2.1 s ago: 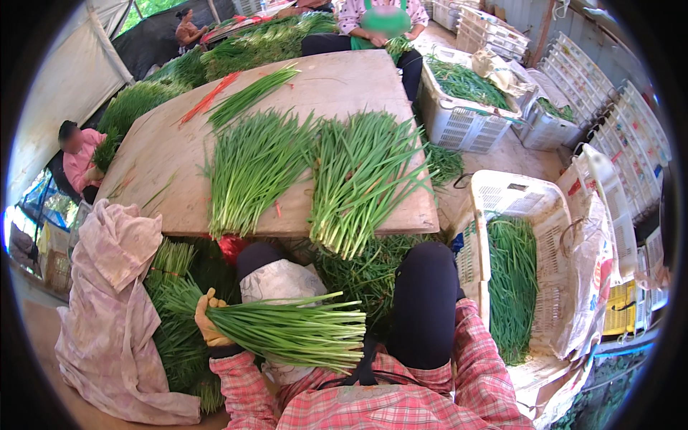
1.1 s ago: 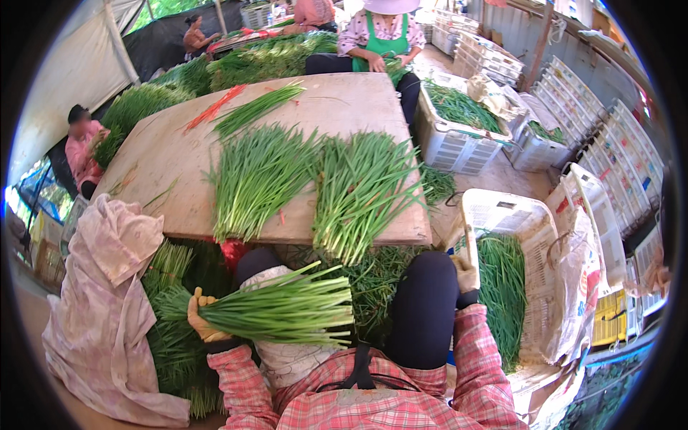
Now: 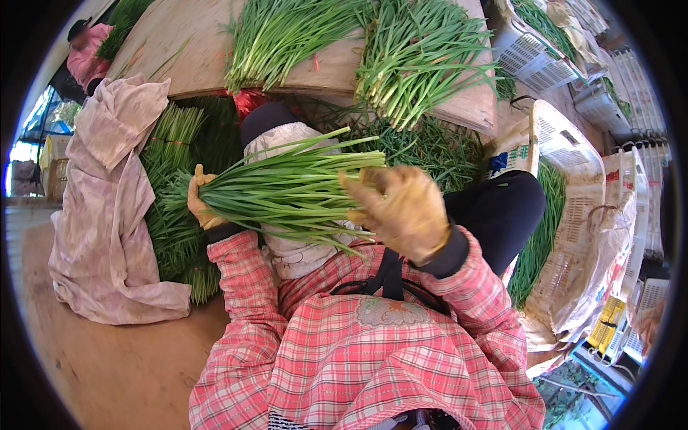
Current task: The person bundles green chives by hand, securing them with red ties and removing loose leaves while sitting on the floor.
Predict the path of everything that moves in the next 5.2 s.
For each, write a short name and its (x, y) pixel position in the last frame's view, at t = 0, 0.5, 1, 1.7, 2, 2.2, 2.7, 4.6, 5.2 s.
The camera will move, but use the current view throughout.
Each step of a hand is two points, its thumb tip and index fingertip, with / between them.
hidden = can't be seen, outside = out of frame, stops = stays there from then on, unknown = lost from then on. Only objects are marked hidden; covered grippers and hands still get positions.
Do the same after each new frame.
bunch of green chives: (277, 191) (282, 197) (282, 211) (272, 233) (253, 222) (253, 216) (264, 216) (278, 205) (271, 194)
left hand: (194, 179)/(198, 165) (193, 179)/(198, 168) (194, 183)/(197, 190) (177, 175)/(180, 185) (164, 147)/(171, 149) (162, 145)/(170, 149) (174, 140)/(181, 146) (192, 174)/(194, 185) (186, 175)/(194, 167)
right hand: (359, 213)/(355, 179) (433, 198)/(440, 175) (384, 265)/(384, 258) (410, 225)/(408, 209) (295, 187)/(265, 173) (332, 180)/(322, 171) (334, 209)/(313, 177) (431, 192)/(429, 186) (412, 166)/(410, 164)

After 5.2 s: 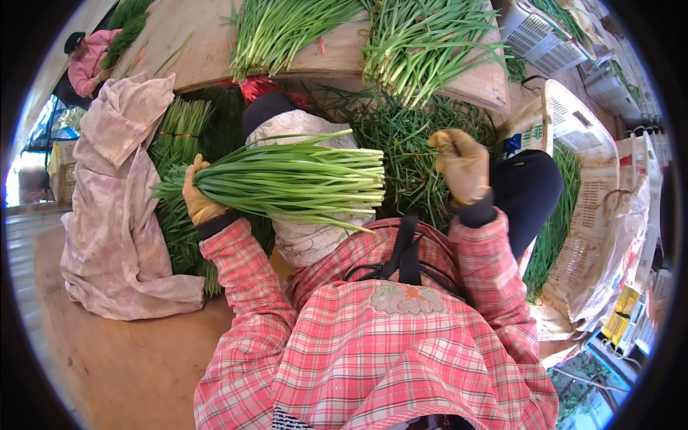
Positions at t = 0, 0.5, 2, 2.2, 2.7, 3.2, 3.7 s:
bunch of green chives: (282, 181) (287, 206) (297, 189) (297, 186) (297, 194) (298, 202) (286, 196)
left hand: (194, 165)/(202, 157) (195, 176)/(200, 168) (217, 168)/(246, 170) (217, 166)/(241, 169) (213, 167)/(222, 175) (202, 173)/(210, 160) (188, 165)/(197, 153)
right hand: (425, 145)/(423, 143) (339, 263)/(337, 249) (445, 156)/(438, 150) (390, 151)/(383, 150) (443, 189)/(444, 158) (384, 249)/(393, 243) (368, 237)/(368, 208)

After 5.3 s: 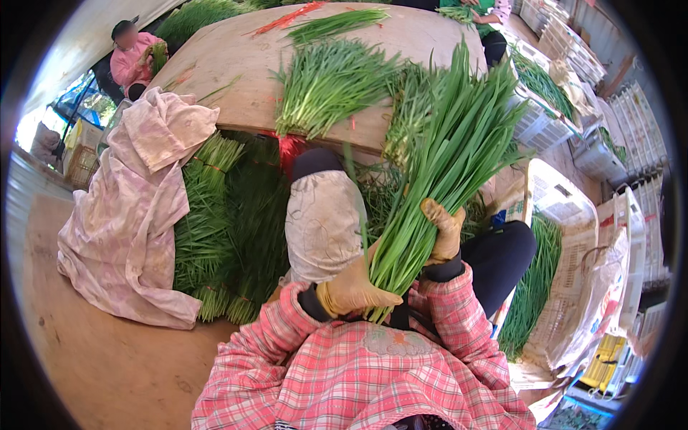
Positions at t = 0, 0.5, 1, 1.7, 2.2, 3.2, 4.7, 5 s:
bunch of green chives: (439, 177) (321, 55) (327, 77) (331, 78) (332, 79) (325, 72) (323, 68) (318, 77)
left hand: (400, 300)/(408, 242) (314, 114)/(323, 89) (308, 93)/(304, 90) (324, 115)/(296, 82) (327, 114)/(295, 81) (326, 119)/(295, 82) (320, 108)/(309, 72) (268, 109)/(271, 110)
right hand: (431, 205)/(429, 193) (336, 72)/(331, 54) (332, 93)/(349, 92) (360, 104)/(366, 111) (357, 130)/(366, 135) (336, 102)/(334, 92) (334, 111)/(315, 91) (335, 116)/(316, 92)

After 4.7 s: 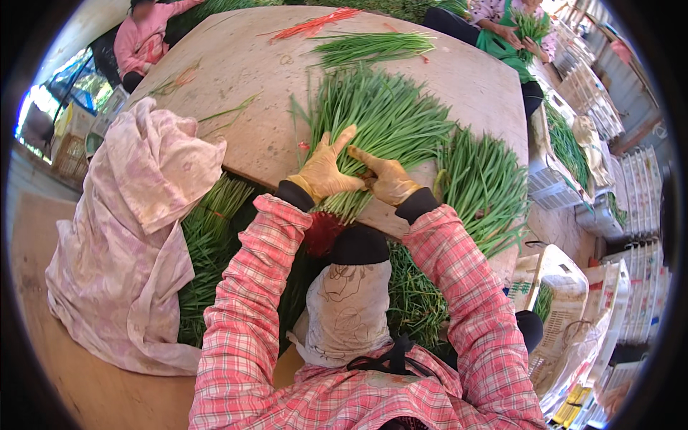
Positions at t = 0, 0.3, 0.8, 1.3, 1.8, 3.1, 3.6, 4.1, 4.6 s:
bunch of green chives: (365, 124) (356, 132) (356, 131) (356, 136) (361, 135) (364, 132) (358, 131) (355, 133) (365, 127)
left hand: (357, 179)/(347, 125) (286, 153)/(288, 152) (316, 164)/(317, 148) (312, 156)/(305, 152) (327, 181)/(314, 177) (338, 176)/(329, 175) (366, 327)/(371, 319) (287, 156)/(281, 148) (295, 145)/(294, 147)

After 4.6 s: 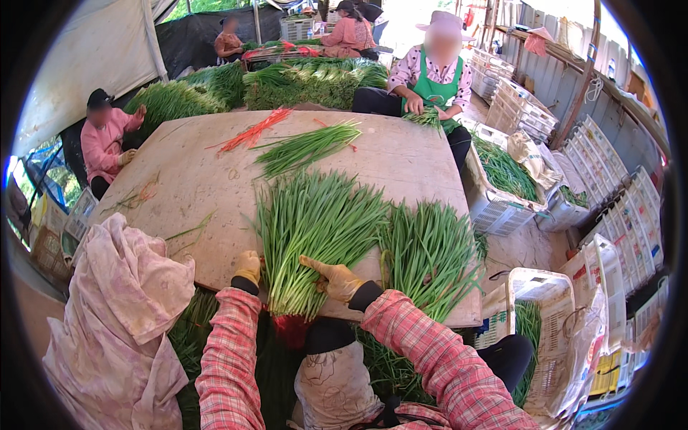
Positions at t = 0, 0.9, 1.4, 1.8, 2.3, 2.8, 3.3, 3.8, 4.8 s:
bunch of green chives: (312, 231) (318, 228) (314, 234) (328, 231) (315, 236) (313, 236) (325, 234) (324, 238) (320, 242)
red tie: (261, 261) (275, 267) (285, 272) (343, 268) (301, 278) (316, 306) (295, 278) (284, 286) (272, 288)
left hand: (257, 254)/(257, 256) (251, 276)/(252, 275) (250, 252)/(252, 255) (307, 245)/(292, 251) (300, 295)/(271, 265) (288, 286)/(276, 270) (309, 293)/(287, 268) (277, 272)/(275, 267) (283, 264)/(280, 260)
right hand: (322, 280)/(302, 259) (318, 287)/(295, 255) (317, 285)/(296, 260) (323, 276)/(309, 250) (300, 264)/(290, 253) (320, 290)/(313, 288) (282, 266)/(282, 262) (289, 270)/(283, 265) (288, 268)/(289, 269)

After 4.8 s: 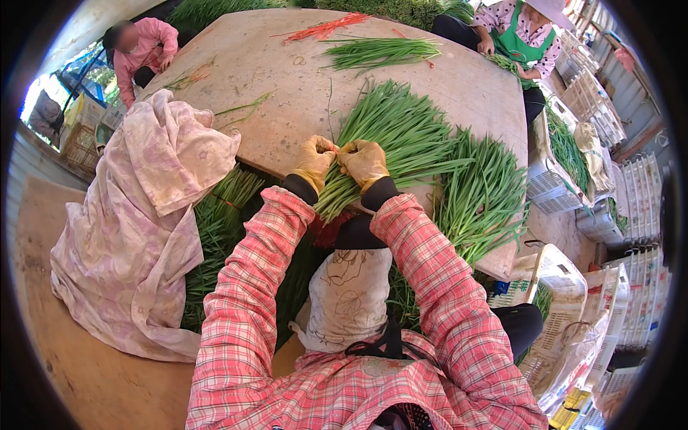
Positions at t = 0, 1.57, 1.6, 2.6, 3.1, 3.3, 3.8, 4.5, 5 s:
bunch of green chives: (382, 138) (385, 135) (385, 135) (393, 135) (393, 138) (397, 139) (399, 143) (395, 152) (389, 104)
red tie: (337, 152) (339, 154) (339, 154) (335, 161) (334, 165) (342, 170) (357, 174) (376, 180) (361, 170)
left hand: (336, 152)/(334, 147) (336, 153)/(341, 145) (336, 153)/(342, 146) (336, 159)/(336, 156) (332, 159)/(332, 156) (343, 162)/(343, 160) (374, 200)/(355, 154) (378, 196)/(349, 156) (362, 187)/(337, 122)
right hand: (341, 155)/(342, 157) (345, 154)/(346, 154) (346, 154)/(346, 154) (332, 164)/(330, 155) (331, 169)/(334, 165) (340, 168)/(338, 167) (376, 178)/(367, 179) (398, 200)/(392, 203) (388, 178)/(385, 170)

